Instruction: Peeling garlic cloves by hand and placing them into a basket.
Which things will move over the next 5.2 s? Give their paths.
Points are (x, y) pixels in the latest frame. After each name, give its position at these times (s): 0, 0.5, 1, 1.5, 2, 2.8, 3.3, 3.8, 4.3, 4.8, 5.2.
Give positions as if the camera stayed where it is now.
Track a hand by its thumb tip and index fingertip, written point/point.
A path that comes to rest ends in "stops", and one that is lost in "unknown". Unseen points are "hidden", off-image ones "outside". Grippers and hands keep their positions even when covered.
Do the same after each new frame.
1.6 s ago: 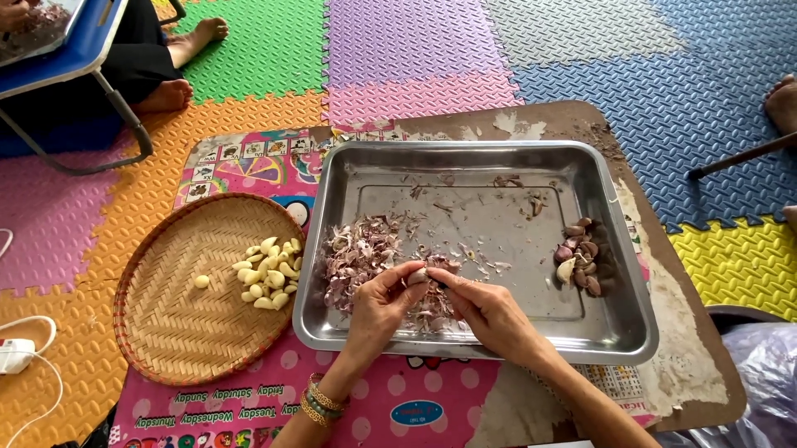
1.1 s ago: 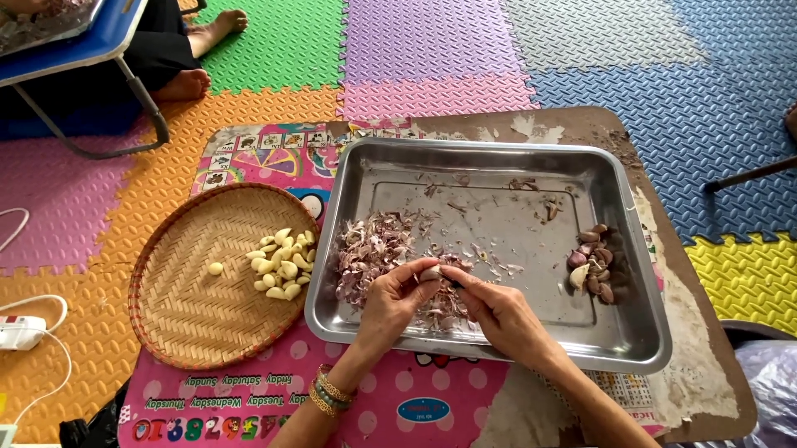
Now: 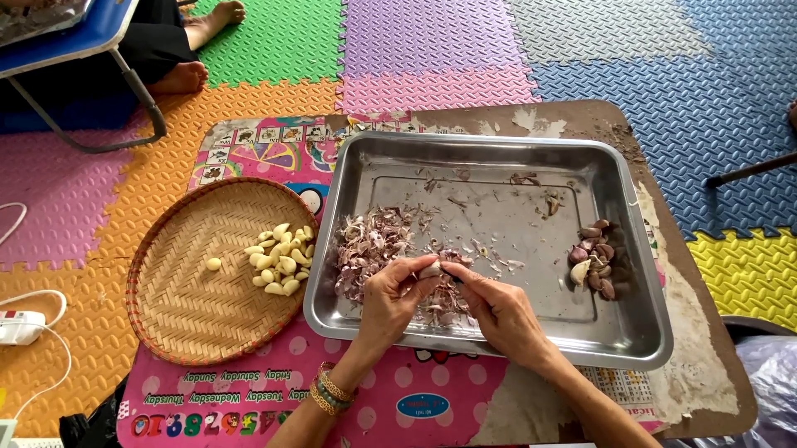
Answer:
garlic clove: (431, 270) (433, 270) (429, 266) (426, 265) (427, 264) (433, 270) (429, 264) (431, 261) (436, 260) (437, 264) (446, 277)
left hand: (441, 283)/(436, 258) (443, 284)/(438, 256) (420, 265)/(423, 250) (414, 265)/(417, 257) (417, 267)/(420, 257) (424, 270)/(427, 259) (417, 265)/(420, 246) (420, 265)/(426, 251) (425, 264)/(431, 253) (425, 265)/(436, 252) (431, 273)/(445, 262)
right hand: (462, 290)/(445, 263) (472, 282)/(456, 259) (473, 283)/(464, 262) (450, 285)/(430, 254) (452, 286)/(433, 260) (471, 272)/(452, 248) (468, 279)/(460, 257) (452, 284)/(434, 257) (462, 282)/(443, 260) (464, 281)/(445, 262) (485, 268)/(468, 247)

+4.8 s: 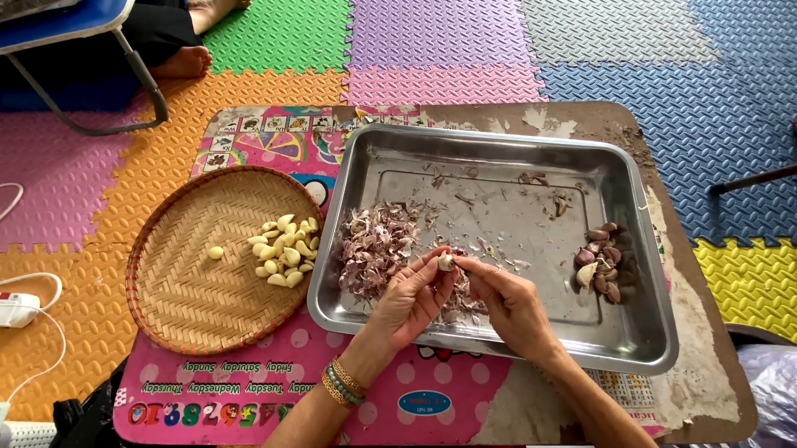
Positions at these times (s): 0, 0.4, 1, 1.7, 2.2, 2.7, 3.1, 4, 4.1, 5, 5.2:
right hand: (474, 279)/(456, 259) (496, 267)/(480, 245) (479, 292)/(464, 260) (473, 292)/(453, 265) (476, 289)/(455, 268) (482, 279)/(464, 259) (483, 280)/(465, 256) (480, 282)/(461, 260) (483, 280)/(463, 257) (492, 278)/(479, 252) (472, 285)/(454, 260)

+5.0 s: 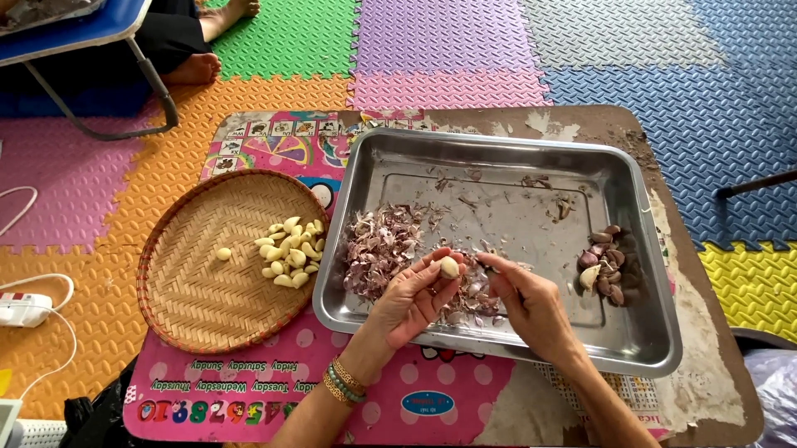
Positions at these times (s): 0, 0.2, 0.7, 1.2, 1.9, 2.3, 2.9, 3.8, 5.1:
garlic clove: (448, 266) (446, 266) (445, 264) (445, 264) (446, 265) (449, 267) (460, 283) (449, 267) (451, 270)
left hand: (437, 265)/(449, 249) (434, 265)/(445, 250) (433, 265)/(442, 253) (433, 264)/(445, 255) (434, 265)/(448, 258) (436, 265)/(448, 258) (451, 277)/(460, 266) (438, 268)/(446, 252) (437, 268)/(448, 257)
right hand: (495, 280)/(482, 253) (475, 286)/(457, 262) (468, 288)/(452, 261) (473, 293)/(456, 267) (479, 289)/(456, 269) (483, 288)/(462, 267) (495, 278)/(475, 257) (486, 285)/(477, 264) (488, 286)/(471, 261)

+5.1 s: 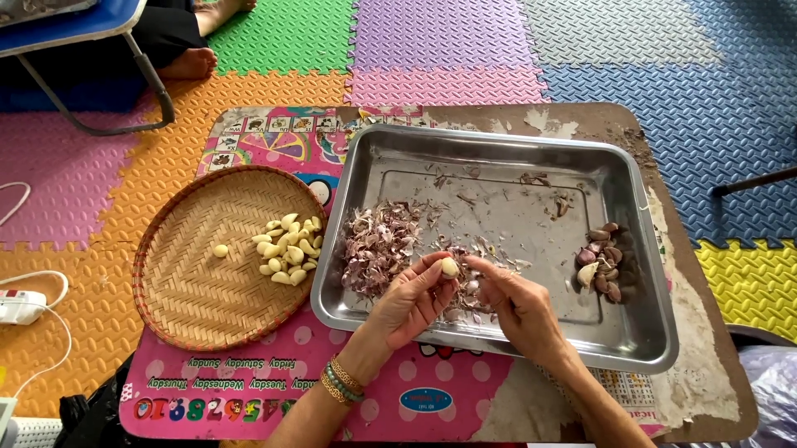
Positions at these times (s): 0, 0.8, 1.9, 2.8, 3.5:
garlic clove: (450, 268) (447, 265) (446, 266) (458, 279) (464, 287)
left hand: (436, 266)/(446, 255) (435, 267)/(445, 255) (435, 265)/(447, 257) (448, 277)/(459, 260) (460, 287)/(462, 266)
right hand: (487, 284)/(470, 259) (473, 291)/(456, 269) (475, 290)/(457, 265) (503, 272)/(482, 248) (530, 257)/(517, 230)

